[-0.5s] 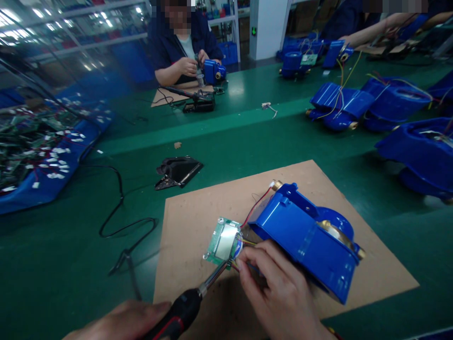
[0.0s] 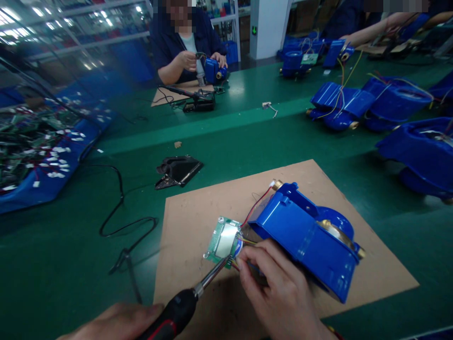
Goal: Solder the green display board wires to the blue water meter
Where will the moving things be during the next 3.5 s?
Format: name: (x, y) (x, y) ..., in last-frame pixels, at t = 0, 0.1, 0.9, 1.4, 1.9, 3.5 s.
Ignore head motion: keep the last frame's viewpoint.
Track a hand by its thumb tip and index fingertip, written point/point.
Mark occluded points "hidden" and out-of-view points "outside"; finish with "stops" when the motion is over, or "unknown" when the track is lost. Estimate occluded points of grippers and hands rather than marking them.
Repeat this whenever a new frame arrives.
right hand: (247, 261)/(240, 264) (247, 262)/(240, 265) (248, 285)/(243, 280) (244, 268)/(235, 269) (241, 268)/(235, 274) (250, 274)/(245, 282)

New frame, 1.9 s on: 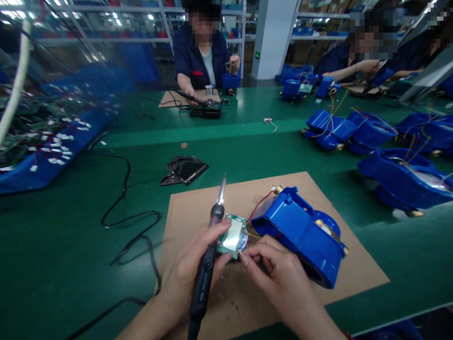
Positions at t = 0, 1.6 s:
right hand: (249, 255)/(243, 261) (258, 260)/(253, 266)

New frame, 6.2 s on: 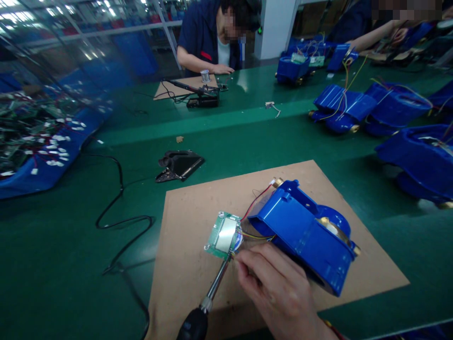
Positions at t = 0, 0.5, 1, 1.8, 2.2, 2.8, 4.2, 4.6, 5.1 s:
black and red soldering iron: hidden hidden hidden (186, 252) (187, 249) (190, 248) (126, 153) (118, 154) (118, 154)
right hand: (247, 262)/(235, 262) (247, 262)/(234, 263) (246, 262)/(235, 264) (245, 263)/(236, 258) (243, 265)/(236, 259) (244, 262)/(236, 260) (266, 302)/(257, 285) (245, 272)/(239, 273) (239, 261)/(233, 262)

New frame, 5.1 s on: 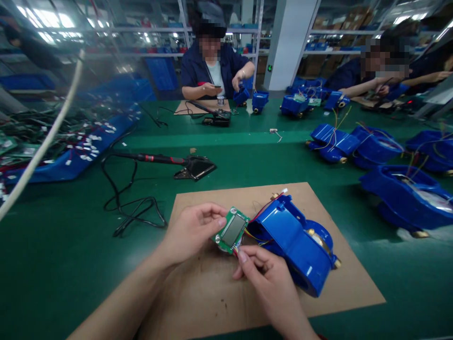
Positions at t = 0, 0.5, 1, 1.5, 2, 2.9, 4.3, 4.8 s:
green display board: (232, 230) (230, 232) (229, 233) (230, 235) (230, 236) (295, 274) hidden hidden
blue water meter: (292, 241) (292, 241) (292, 241) (292, 241) (286, 235) (300, 216) outside (357, 206)
left hand: (229, 219)/(231, 215) (226, 222)/(227, 217) (224, 224)/(224, 219) (224, 226)/(225, 220) (222, 227)/(224, 219) (302, 302)/(312, 308) unknown
right hand: (239, 253)/(233, 257) (239, 253)/(234, 260) (242, 259)/(236, 248) (259, 281)/(249, 267) (284, 250)/(303, 217) (315, 199)/(312, 194) outside (409, 196)/(379, 195)

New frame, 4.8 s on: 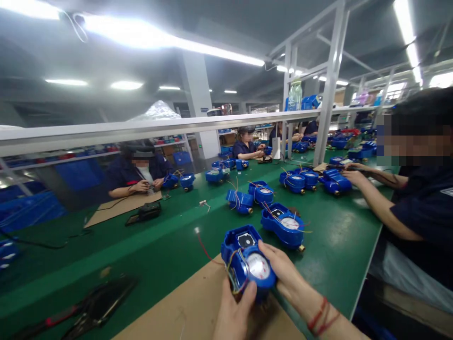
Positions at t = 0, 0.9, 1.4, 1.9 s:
blue water meter: (248, 260) (212, 206) stops
blue water meter: (240, 201) (240, 201) (241, 205) (243, 210)
right hand: (257, 241)/(253, 244) (235, 272)/(232, 256) (233, 260)/(229, 255) (249, 242)/(243, 239)

